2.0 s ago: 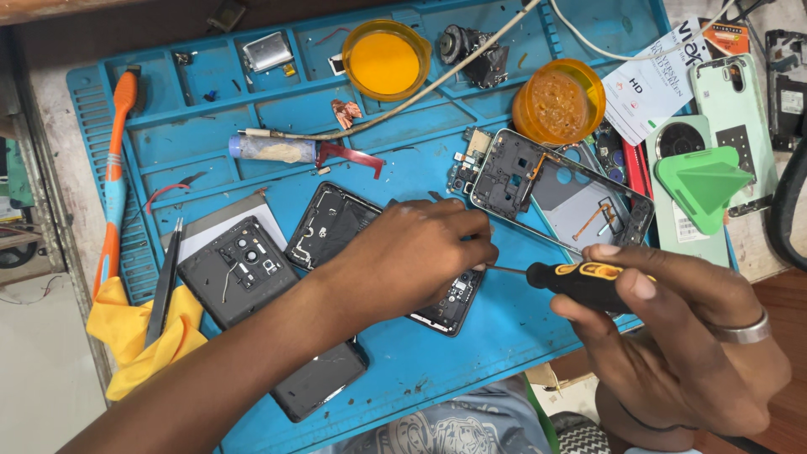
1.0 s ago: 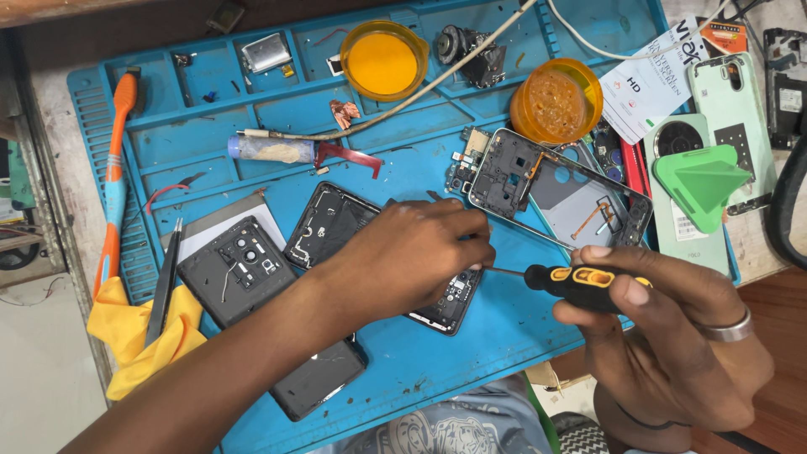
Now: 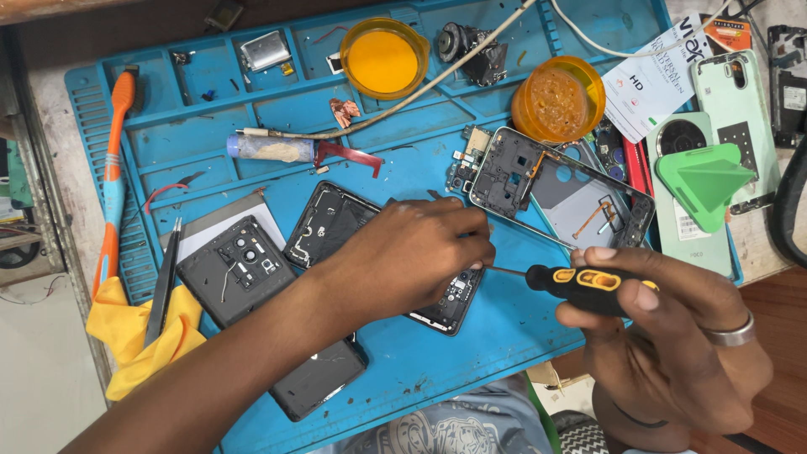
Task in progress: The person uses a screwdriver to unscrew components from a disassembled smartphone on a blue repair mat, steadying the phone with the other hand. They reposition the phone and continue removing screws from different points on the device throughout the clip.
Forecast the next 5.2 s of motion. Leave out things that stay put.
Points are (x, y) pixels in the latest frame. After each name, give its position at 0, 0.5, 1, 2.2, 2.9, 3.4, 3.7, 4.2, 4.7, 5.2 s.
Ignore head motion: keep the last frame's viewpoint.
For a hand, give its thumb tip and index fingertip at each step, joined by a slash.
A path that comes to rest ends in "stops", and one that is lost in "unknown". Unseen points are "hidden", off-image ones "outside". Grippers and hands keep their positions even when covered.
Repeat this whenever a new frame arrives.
black and yellow screwdriver: (577, 284) (568, 287) (558, 279) (551, 277) (546, 285) (550, 291) (549, 289) (546, 292) (557, 284) (559, 302)
left hand: (455, 265)/(476, 263) (454, 266)/(472, 262) (453, 268)/(471, 263) (459, 291)/(470, 274) (462, 292)/(469, 274) (463, 295)/(472, 276) (461, 294)/(471, 278) (464, 294)/(473, 278) (471, 277)/(487, 279) (473, 287)/(496, 268)
right hand: (582, 281)/(629, 272) (590, 283)/(615, 277) (579, 276)/(596, 261) (562, 273)/(577, 255) (541, 282)/(563, 271) (547, 292)/(565, 281) (549, 289)/(564, 285) (536, 293)/(564, 276) (570, 306)/(582, 274) (568, 320)/(581, 304)

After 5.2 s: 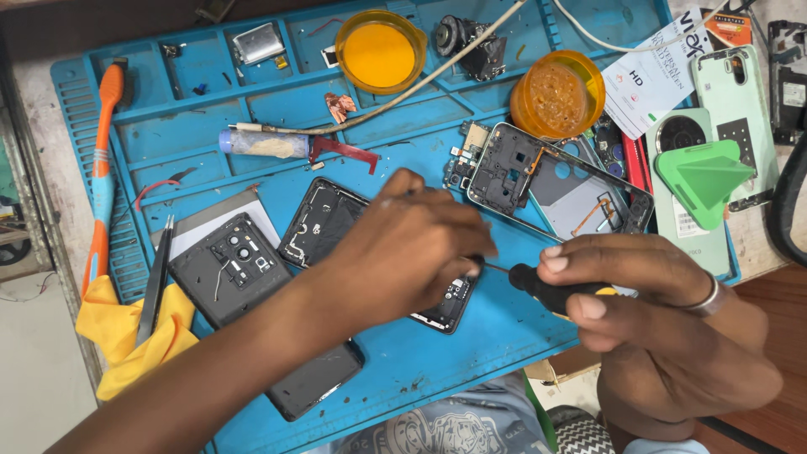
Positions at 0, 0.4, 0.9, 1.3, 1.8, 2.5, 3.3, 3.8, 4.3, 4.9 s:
black and yellow screwdriver: (554, 288) (556, 276) (551, 270) (555, 263) (548, 277) (547, 285) (551, 286) (551, 289) (550, 271) (571, 272)
left hand: (469, 276)/(492, 256) (447, 307)/(473, 252) (451, 313)/(469, 256) (450, 314)/(469, 257) (451, 313)/(470, 261) (451, 311)/(463, 261) (449, 315)/(463, 263) (449, 314)/(460, 263) (430, 286)/(435, 207) (228, 355)/(212, 339)
right hand: (562, 305)/(575, 289) (585, 284)/(591, 271) (544, 294)/(591, 242) (534, 283)/(608, 239) (560, 296)/(609, 264) (551, 315)/(619, 278) (549, 309)/(615, 303) (530, 310)/(593, 294) (544, 287)/(620, 273) (567, 269)/(631, 229)

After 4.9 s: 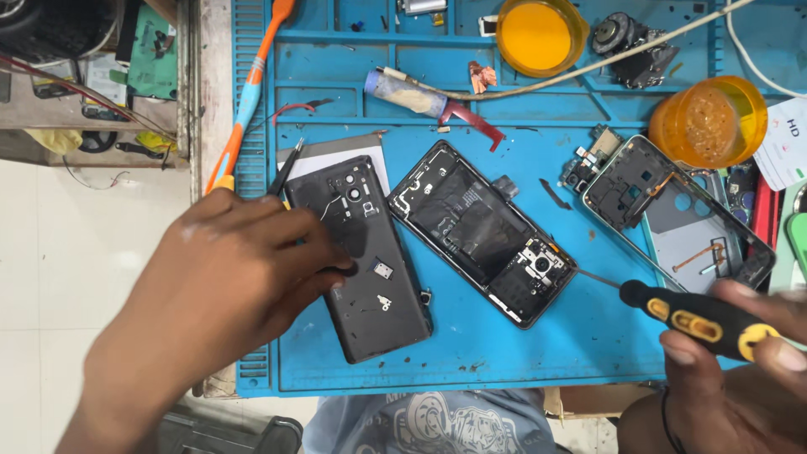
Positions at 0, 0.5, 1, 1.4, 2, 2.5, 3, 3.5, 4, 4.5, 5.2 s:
black and yellow screwdriver: (681, 313) (703, 312) (684, 326) (705, 315) (698, 299) (692, 305) (737, 396) (730, 397) (708, 400) (656, 386) (702, 371)
left hand: (335, 288)/(324, 270) (336, 271)/(328, 262) (337, 268)/(320, 261) (325, 271)/(306, 264) (341, 264)/(332, 253) (474, 333)/(496, 319) (524, 275)/(547, 270) (522, 269)/(544, 263) (521, 273)/(541, 267) (503, 268)/(516, 261) (500, 267)/(510, 263)
right hand: (677, 308)/(770, 287) (677, 328)/(727, 327) (673, 344)/(757, 350) (663, 339)/(772, 316) (678, 317)/outside (667, 320)/(794, 330) outside outside outside (740, 423)/(708, 384) outside

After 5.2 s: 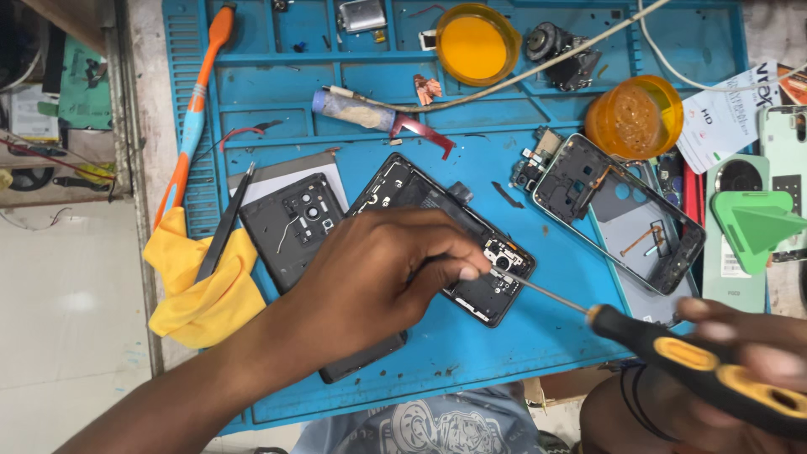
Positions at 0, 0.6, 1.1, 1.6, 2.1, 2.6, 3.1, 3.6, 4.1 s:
black and yellow screwdriver: (656, 346) (667, 355) (655, 352) (640, 351) (648, 345) (623, 338) (660, 348) (639, 342) (595, 348)
left hand: (467, 271)/(476, 265) (466, 272)/(478, 263) (463, 268)/(475, 257) (461, 273)/(476, 266) (460, 268)/(473, 260) (450, 269)/(469, 262) (465, 276)/(482, 271) (456, 270)/(469, 260) (453, 296)/(467, 289)
right hand: (769, 380)/(765, 291) (768, 409)/(800, 356) (755, 368)/(770, 341) (779, 386)/(722, 344) (795, 378)/(726, 327) (772, 390)/(694, 332) (703, 346)/(761, 325) (706, 370)/(700, 314) (709, 386)/(636, 333)

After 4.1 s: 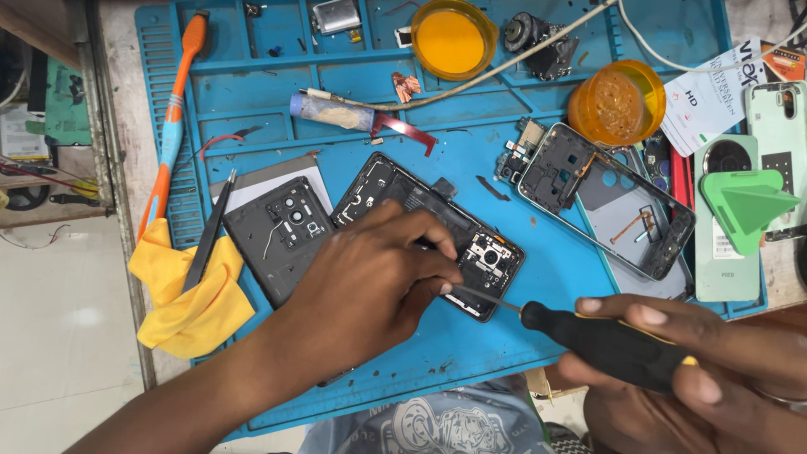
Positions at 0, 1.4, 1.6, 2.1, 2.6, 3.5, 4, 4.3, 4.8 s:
black and yellow screwdriver: (586, 335) (540, 304) (540, 306) (542, 307) (537, 307) (513, 320) (515, 323) (512, 339) (505, 349)
left hand: (440, 290)/(453, 282) (404, 299)/(445, 297) (404, 302)/(443, 297) (412, 297)/(444, 292) (411, 298)/(445, 296) (449, 315)/(447, 310) (442, 305)/(460, 296) (443, 325)/(449, 298) (447, 321)/(448, 305)
right hand: (700, 367)/(627, 319) (554, 323)/(602, 288) (549, 323)/(603, 288) (555, 328)/(605, 293) (550, 323)/(592, 288) (534, 347)/(551, 328) (545, 335)/(552, 313) (509, 366)/(552, 342) (526, 376)/(563, 363)

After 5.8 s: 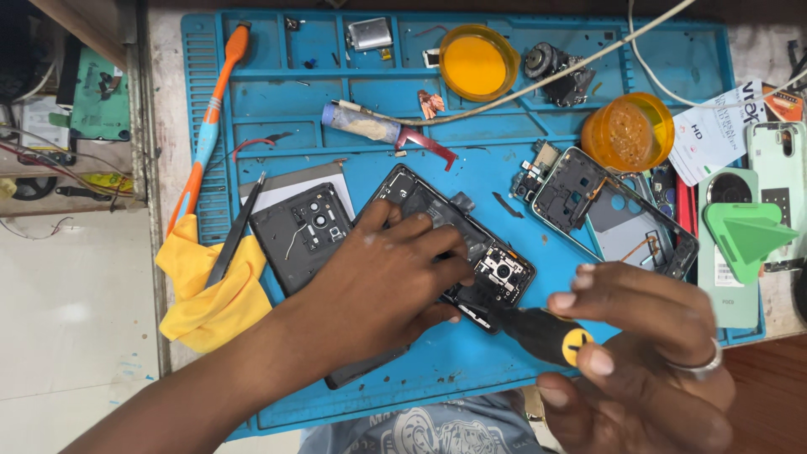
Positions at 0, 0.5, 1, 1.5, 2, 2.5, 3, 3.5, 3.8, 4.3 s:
black and yellow screwdriver: (536, 332) (539, 332) (539, 340) (541, 327) (539, 329) (546, 322) (555, 306) (539, 332) (530, 335) (539, 328)
left hand: (447, 322)/(459, 285) (451, 321)/(460, 281) (451, 320)/(459, 280) (406, 276)/(451, 266) (389, 255)/(434, 239) (427, 242)/(434, 225) (300, 299)/(286, 280) (308, 295)/(306, 285) (305, 300)/(303, 288) (321, 301)/(307, 286)
right hand: (535, 356)/(601, 340) (526, 355)/(587, 345) (496, 359)/(577, 352) (522, 361)/(594, 337) (510, 350)/(570, 337) (519, 336)/(606, 321) (552, 329)/(615, 308) (519, 358)/(590, 345) (521, 367)/(574, 351) (515, 352)/(570, 337)

